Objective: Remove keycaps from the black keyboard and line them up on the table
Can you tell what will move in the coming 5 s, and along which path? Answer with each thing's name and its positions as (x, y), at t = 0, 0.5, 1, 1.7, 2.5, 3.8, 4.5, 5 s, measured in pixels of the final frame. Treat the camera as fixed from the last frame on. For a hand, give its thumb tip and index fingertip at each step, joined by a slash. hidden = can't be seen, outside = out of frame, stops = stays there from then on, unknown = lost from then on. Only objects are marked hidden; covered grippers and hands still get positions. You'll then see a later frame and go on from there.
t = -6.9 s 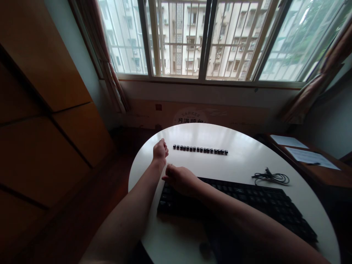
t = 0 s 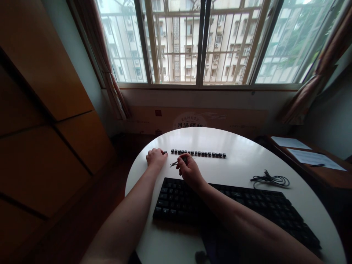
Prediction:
keycap puller: (178, 162) (177, 166) (176, 168) (174, 169) (173, 169) (187, 156) stops
black keycap: hidden hidden hidden hidden hidden (165, 144) (167, 155) (170, 158)
left hand: (166, 153)/(163, 154) (167, 153)/(163, 154) (163, 146)/(160, 150) (160, 144)/(162, 148) (159, 143)/(160, 148) (167, 143)/(168, 147) (172, 157)/(173, 155) (170, 161)/(173, 157)
right hand: (178, 158)/(179, 160) (170, 168)/(173, 172) (168, 173)/(172, 175) (167, 174)/(171, 177) (166, 175)/(172, 177) (191, 152)/(190, 154) stops

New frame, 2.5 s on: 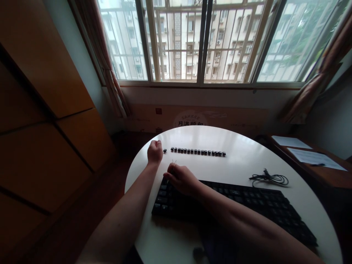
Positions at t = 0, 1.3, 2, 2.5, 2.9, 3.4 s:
keycap puller: (172, 167) (187, 154) (185, 154) stops
black keycap: hidden (165, 142) (167, 154) stops
left hand: (158, 141)/(160, 146) (167, 141)/(167, 145) (171, 155)/(173, 153) (169, 159)/(172, 155) (168, 159)/(171, 156) (168, 156)/(171, 154)
right hand: (166, 173)/(171, 174) (191, 150)/(190, 152) (188, 150)/(189, 152) stops

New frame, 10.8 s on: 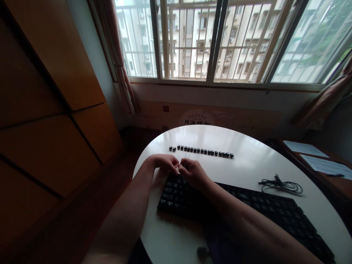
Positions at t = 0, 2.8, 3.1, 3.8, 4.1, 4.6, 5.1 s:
keycap puller: (184, 163) (191, 159) stops
left hand: (178, 176)/(174, 170) (177, 142)/(177, 143) (171, 134)/(168, 131) (176, 147)/(176, 145) (178, 153)/(179, 151) (177, 152)/(179, 149) (176, 150)/(179, 149)
right hand: (179, 167)/(182, 173) (195, 149)/(194, 156) (193, 149)/(192, 157) stops

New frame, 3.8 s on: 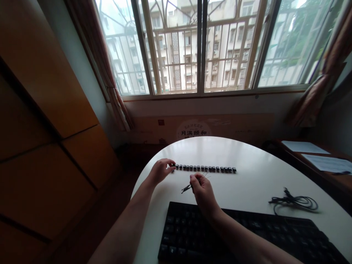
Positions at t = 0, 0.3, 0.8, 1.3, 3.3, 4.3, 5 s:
keycap puller: (190, 186) (191, 186) (191, 186) (190, 186) hidden (198, 197) (202, 195)
left hand: (175, 169)/(176, 166) (178, 175)/(179, 172) (176, 174)/(178, 170) (176, 172)/(178, 170) (190, 185)/(187, 189) (197, 184)/(190, 188) (198, 181)/(191, 187)
right hand: (191, 175)/(191, 184) (191, 174)/(192, 184) (192, 174)/(191, 183) (191, 175)/(191, 183) (178, 188)/(182, 191) (191, 204)/(191, 207) (202, 189)/(202, 196)

